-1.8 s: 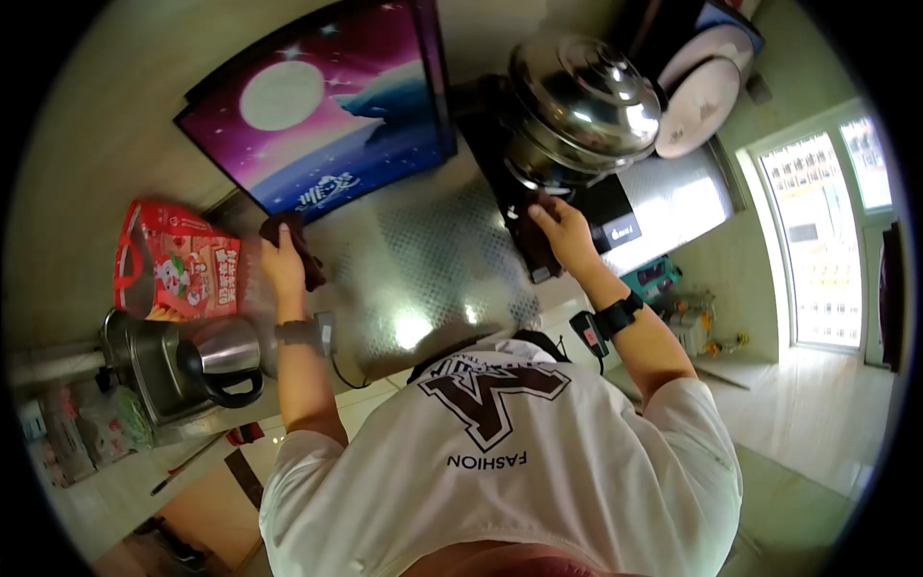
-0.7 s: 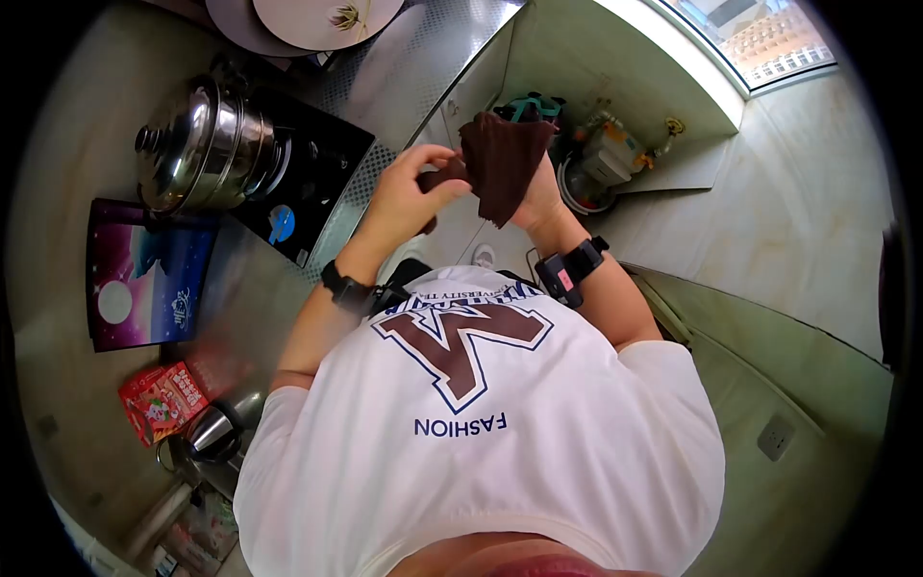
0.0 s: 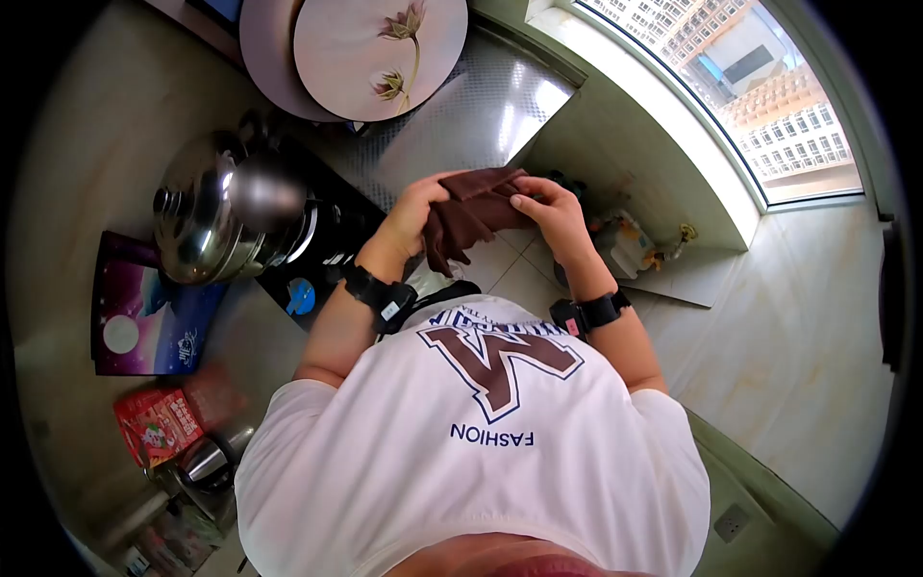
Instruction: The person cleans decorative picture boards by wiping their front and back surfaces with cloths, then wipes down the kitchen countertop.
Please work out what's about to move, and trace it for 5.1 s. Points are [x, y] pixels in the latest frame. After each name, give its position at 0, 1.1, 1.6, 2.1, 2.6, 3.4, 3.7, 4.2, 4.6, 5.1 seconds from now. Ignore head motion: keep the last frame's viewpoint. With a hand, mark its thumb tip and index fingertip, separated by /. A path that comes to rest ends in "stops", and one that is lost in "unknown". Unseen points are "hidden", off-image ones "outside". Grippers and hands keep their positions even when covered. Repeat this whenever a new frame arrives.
round white flower picture board: [381, 49] [381, 49] [381, 49] [381, 49] [381, 49] [381, 49] [378, 31] [398, 34] [403, 48] [393, 56]
dark brown cloth: [444, 231] outside outside [445, 77] [437, 91] [294, 2] outside outside outside [327, 42]
dark brown cloth: [490, 199] [541, 52] [555, 24] [501, 54] [502, 47] outside outside outside outside [474, 10]
left hand: [449, 190]/[474, 181] outside outside [416, 59]/[408, 55] [455, 107]/[441, 96] [297, 24]/[279, 24] [309, 8]/[294, 9] outside [387, 7]/[358, 5] [327, 57]/[308, 61]
right hand: [515, 198]/[513, 185] [521, 46]/[515, 32] [544, 27]/[529, 7] [515, 41]/[496, 38] [515, 31]/[489, 27] outside outside outside outside [462, 8]/outside

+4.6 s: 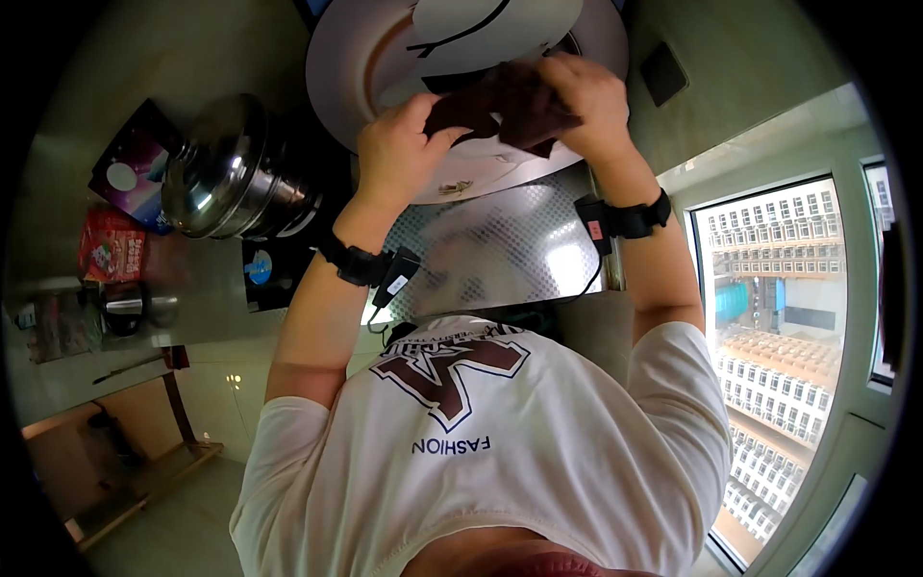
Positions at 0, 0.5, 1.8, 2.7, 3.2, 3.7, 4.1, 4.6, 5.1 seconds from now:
round white flower picture board: [476, 156] [486, 135] [529, 206] [518, 197] [530, 169] [493, 226] [528, 194] [503, 197] [511, 267]
dark brown cloth: [461, 113] [384, 118] [479, 195] [479, 167] [393, 134] [496, 200] [412, 176] [407, 123] [491, 259]
dark brown cloth: [532, 107] [595, 151] [601, 199] [602, 197] [656, 217] [554, 200] [644, 217] [616, 257] [582, 316]
left hand: [465, 127]/[439, 101] [384, 125]/[369, 111] [465, 203]/[451, 176] [459, 179]/[445, 158] [394, 138]/[392, 115] [489, 191]/[490, 158] [415, 185]/[413, 167] [398, 125]/[393, 102] [508, 304]/[517, 282]
right hand: [535, 92]/[539, 74] [587, 139]/[594, 117] [596, 180]/[590, 157] [606, 181]/[609, 152] [657, 201]/[676, 173] [550, 199]/[563, 171] [641, 208]/[653, 183] [620, 236]/[627, 219] [595, 298]/[589, 293]

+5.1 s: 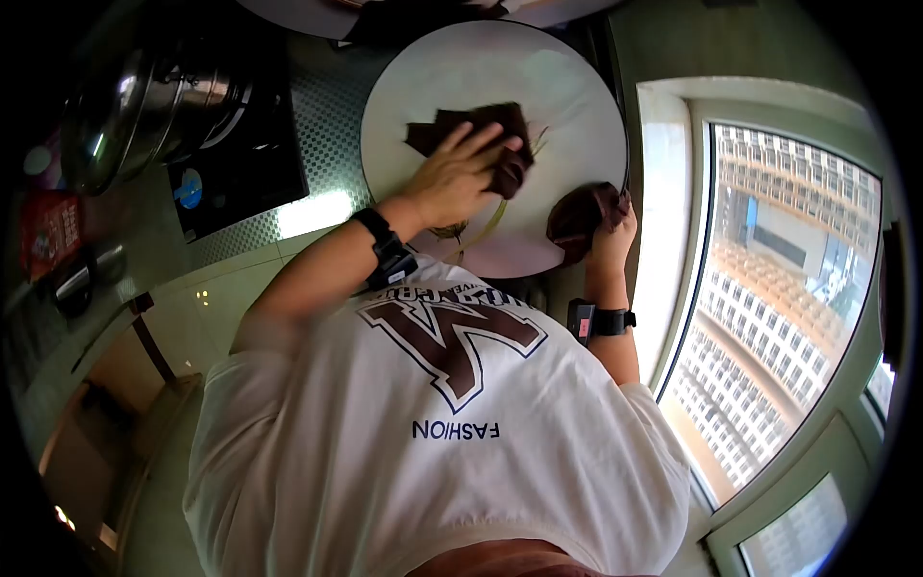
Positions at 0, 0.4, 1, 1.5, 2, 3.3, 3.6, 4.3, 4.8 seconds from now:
round white flower picture board: [495, 149] [449, 181] [434, 181] [437, 182] [434, 179] [437, 185] [435, 181] [449, 171] [450, 158]
dark brown cloth: [476, 141] [388, 216] [379, 148] [414, 122] [484, 128] [384, 248] [358, 230] [382, 187] [391, 175]
dark brown cloth: [584, 216] [502, 265] [463, 265] [462, 272] [461, 269] [482, 277] [487, 272] [502, 225] [549, 163]
left hand: [497, 199]/[509, 171] [390, 249]/[410, 219] [384, 172]/[388, 139] [421, 149]/[432, 119] [483, 153]/[502, 132] [360, 258]/[396, 249] [334, 248]/[360, 233] [382, 195]/[383, 158] [395, 186]/[398, 148]
right hand: [602, 198]/[594, 190] [529, 247]/[521, 241] [470, 268]/[469, 266] [470, 268]/[472, 252] [471, 263]/[480, 245] [489, 274]/[488, 266] [497, 264]/[495, 258] [478, 236]/[484, 212] [520, 170]/[535, 134]

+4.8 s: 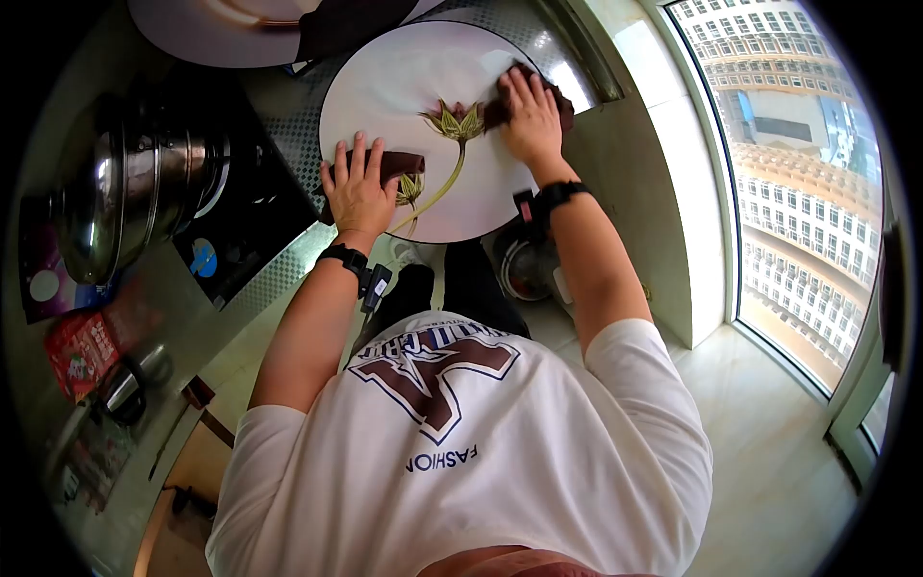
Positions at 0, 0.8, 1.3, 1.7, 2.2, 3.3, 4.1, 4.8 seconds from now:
dark brown cloth: [528, 100] [465, 146] [439, 107] [385, 87] [507, 179] [506, 104] [460, 51] [403, 98]
right hand: [505, 118]/[502, 78] [477, 177]/[444, 154] [452, 138]/[407, 113] [388, 119]/[355, 97] [489, 231]/[466, 183] [553, 80]/[519, 70] [421, 85]/[434, 47] [421, 135]/[403, 105]

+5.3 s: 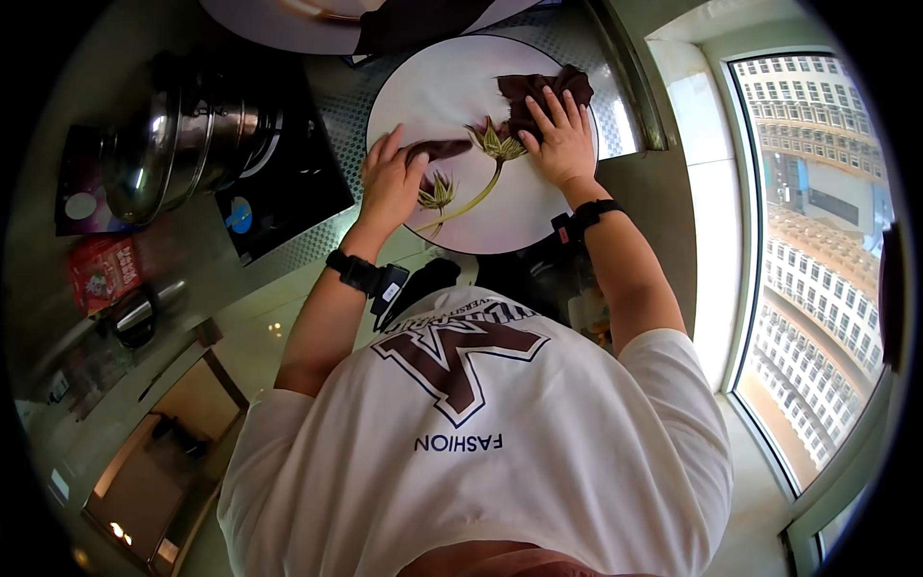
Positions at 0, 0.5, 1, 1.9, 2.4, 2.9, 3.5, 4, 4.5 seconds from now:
dark brown cloth: [427, 153] [465, 109] [397, 125] [483, 195] [407, 139] [411, 139] [392, 136] [412, 140] [413, 138]
dark brown cloth: [544, 100] [556, 101] [553, 100] [546, 100] [461, 183] [556, 88] [456, 124] [583, 157] [578, 183]
left hand: [425, 155]/[418, 133] [450, 99]/[423, 78] [413, 135]/[395, 104] [497, 221]/[509, 179] [422, 155]/[408, 119] stops

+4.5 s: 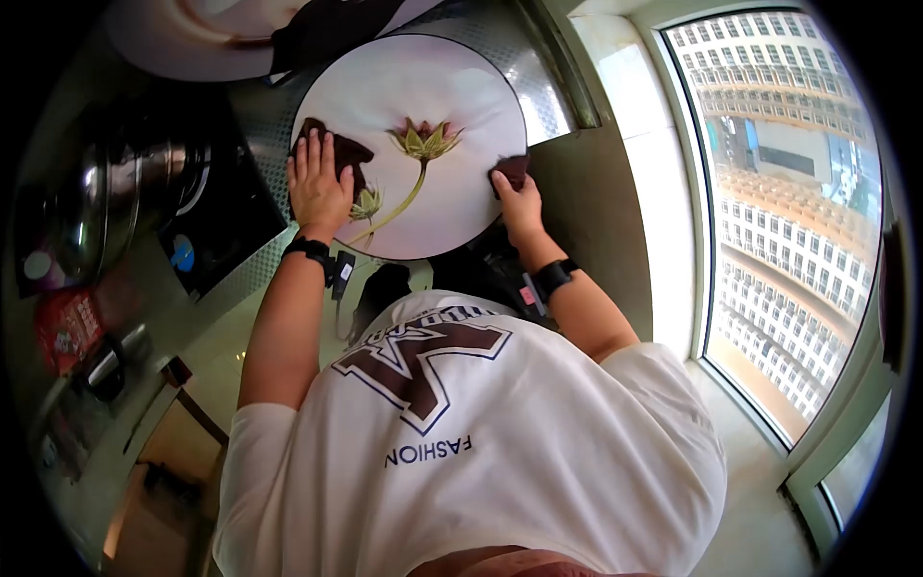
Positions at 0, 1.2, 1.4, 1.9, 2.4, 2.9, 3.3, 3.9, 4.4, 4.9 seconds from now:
round white flower picture board: [410, 146] [392, 142] [347, 279] [379, 307] [409, 303] [421, 249] [350, 189] [391, 93] [440, 98] [183, 369]
dark brown cloth: [336, 151] [227, 263] [169, 271] [242, 331] [262, 329] [238, 289] [233, 191] [225, 192] [237, 170] [129, 428]
dark brown cloth: [511, 172] [566, 223] [512, 209] [532, 209] [579, 195] [601, 242] [357, 116] [595, 2] [646, 116] [514, 116]
left hand: [346, 167]/[328, 133] [207, 268]/[206, 248] [160, 305]/[170, 253] [267, 330]/[240, 307] [286, 335]/[258, 319] [246, 290]/[227, 275] [273, 217]/[241, 177] [267, 198]/[237, 167] [277, 165]/[251, 149] [132, 436]/[116, 426]
right hand: [496, 171]/[510, 168] [548, 229]/[547, 216] [548, 250]/[538, 235] [553, 231]/[547, 208] [593, 208]/[593, 184] [593, 254]/[629, 261] [426, 99]/[357, 60] [578, 18]/outside [627, 113]/[633, 96] [539, 117]/[529, 87]

